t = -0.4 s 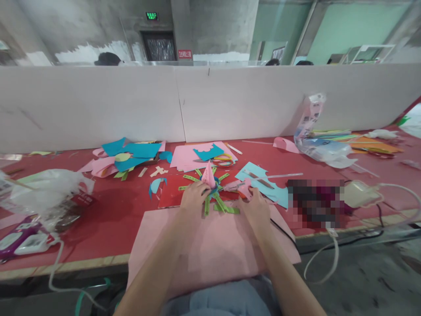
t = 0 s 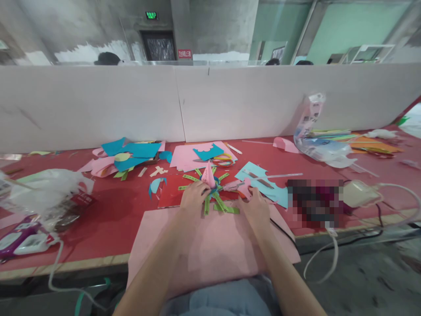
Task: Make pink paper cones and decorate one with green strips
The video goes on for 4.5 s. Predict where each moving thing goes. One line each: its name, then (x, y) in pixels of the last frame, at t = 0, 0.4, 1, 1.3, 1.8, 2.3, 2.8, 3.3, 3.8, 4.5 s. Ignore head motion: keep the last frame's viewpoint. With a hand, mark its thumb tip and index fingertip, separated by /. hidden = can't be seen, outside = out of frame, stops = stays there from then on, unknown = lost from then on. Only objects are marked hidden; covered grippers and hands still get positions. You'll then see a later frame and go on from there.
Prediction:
pink hot glue gun: (241, 188) (241, 187) (241, 187) (242, 187) (250, 184) (252, 182) (252, 182) (251, 182) (250, 182) (245, 184)
left hand: (210, 191)/(210, 192) (211, 191)/(210, 192) (211, 192)/(210, 193) (207, 184)/(206, 183) (211, 162)/(209, 163) (209, 157)/(210, 157) (209, 163)/(213, 163) (206, 166)/(210, 164) (204, 166)/(206, 161) (206, 190)/(206, 191)
right hand: (242, 196)/(248, 190) (242, 196)/(248, 190) (242, 196)/(248, 190) (242, 195)/(249, 189) (246, 192)/(254, 188) (247, 191)/(256, 187) (248, 191)/(256, 187) (247, 191)/(256, 187) (246, 191)/(255, 187) (242, 193)/(251, 188)

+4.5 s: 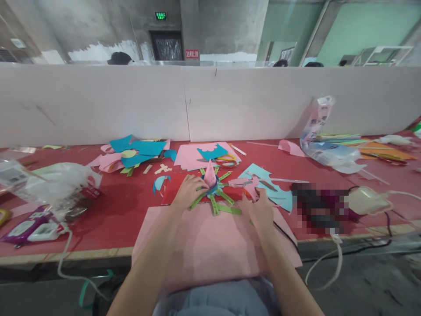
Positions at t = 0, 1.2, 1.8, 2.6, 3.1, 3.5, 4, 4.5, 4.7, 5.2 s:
pink hot glue gun: (248, 185) (232, 187) (231, 187) (233, 187) stops
right hand: (245, 194)/(254, 190) (231, 196)/(237, 192) (232, 197)/(237, 192) (235, 199)/(238, 192) (237, 198)/(242, 192) stops

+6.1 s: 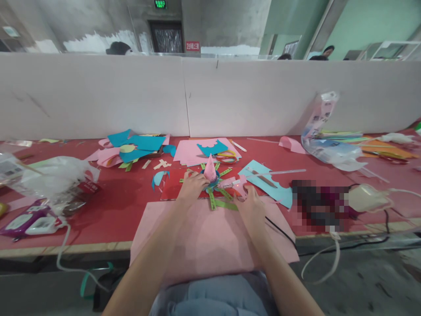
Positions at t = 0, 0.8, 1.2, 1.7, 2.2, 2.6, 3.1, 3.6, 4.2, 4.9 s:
pink hot glue gun: (236, 184) (236, 184) (236, 185) (237, 185) (237, 185) (245, 181) (249, 180) (248, 181) (246, 180) (235, 181)
left hand: (209, 183)/(209, 185) (209, 183)/(209, 186) (208, 183)/(209, 185) (208, 183)/(208, 186) (208, 184)/(209, 183) (206, 163)/(205, 157) (211, 149)/(211, 152) (210, 158)/(212, 160) (203, 166)/(205, 166) (206, 180)/(208, 182)
right hand: (238, 194)/(243, 188) (237, 194)/(243, 188) (238, 194)/(243, 188) (237, 194)/(244, 188) (237, 194)/(244, 188) (242, 191)/(251, 184) (245, 190)/(256, 185) (244, 190)/(254, 185) (241, 191)/(251, 185) (235, 191)/(242, 184)

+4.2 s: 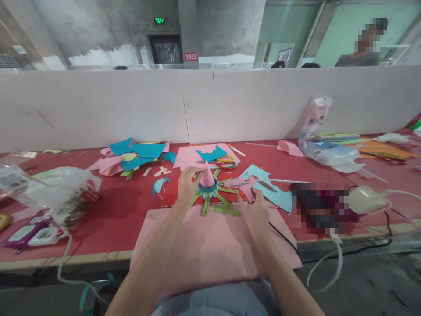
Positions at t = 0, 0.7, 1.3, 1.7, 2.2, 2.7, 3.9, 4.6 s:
pink hot glue gun: (245, 185) (234, 186) (231, 187) (229, 187) (230, 187) (230, 187) (233, 187) (234, 188)
left hand: (202, 173)/(204, 172) (206, 186)/(208, 188) stops
right hand: (241, 196)/(250, 190) (235, 196)/(241, 189) (231, 197)/(237, 191) (229, 196)/(236, 192) (230, 196)/(235, 192) (231, 196)/(235, 192) (235, 197)/(239, 192) (235, 197)/(240, 192)

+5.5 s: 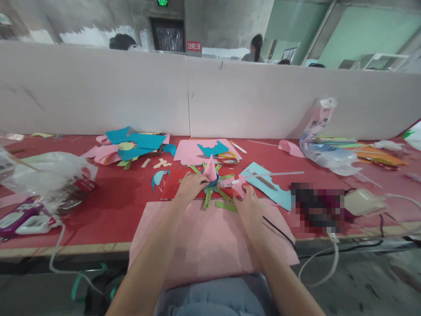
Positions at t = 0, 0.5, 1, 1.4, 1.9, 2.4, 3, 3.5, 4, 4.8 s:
pink hot glue gun: (236, 184) (236, 184) (236, 184) (236, 184) (237, 184) (237, 184) (252, 180) (254, 180) (250, 180) (245, 181)
left hand: (208, 183)/(209, 184) (208, 182)/(209, 184) (208, 183)/(209, 185) (208, 182)/(208, 184) (208, 182)/(209, 184) (208, 183)/(208, 184) (211, 162)/(209, 158) (213, 154)/(213, 153) (201, 164)/(202, 161) (210, 183)/(210, 183)
right hand: (237, 194)/(242, 188) (237, 194)/(242, 188) (237, 194)/(243, 188) (237, 193)/(243, 188) (236, 194)/(243, 188) (237, 193)/(244, 187) (247, 189)/(256, 186) (248, 188)/(257, 186) (245, 188)/(254, 186) (241, 190)/(250, 186)

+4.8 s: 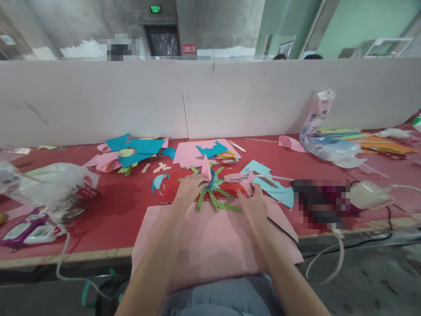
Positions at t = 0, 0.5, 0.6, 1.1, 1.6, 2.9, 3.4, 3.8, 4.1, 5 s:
pink hot glue gun: (243, 180) (235, 183) (234, 183) (232, 183) (231, 183) (232, 184) (234, 184) (234, 184) (234, 184) (261, 169)
right hand: (240, 190)/(249, 185) (235, 193)/(241, 185) (234, 193)/(241, 186) (233, 194)/(238, 187) (233, 193)/(238, 187) (235, 194)/(238, 188) (237, 194)/(241, 188) (236, 193)/(241, 187) (236, 193)/(241, 188) (257, 175)/(265, 173)

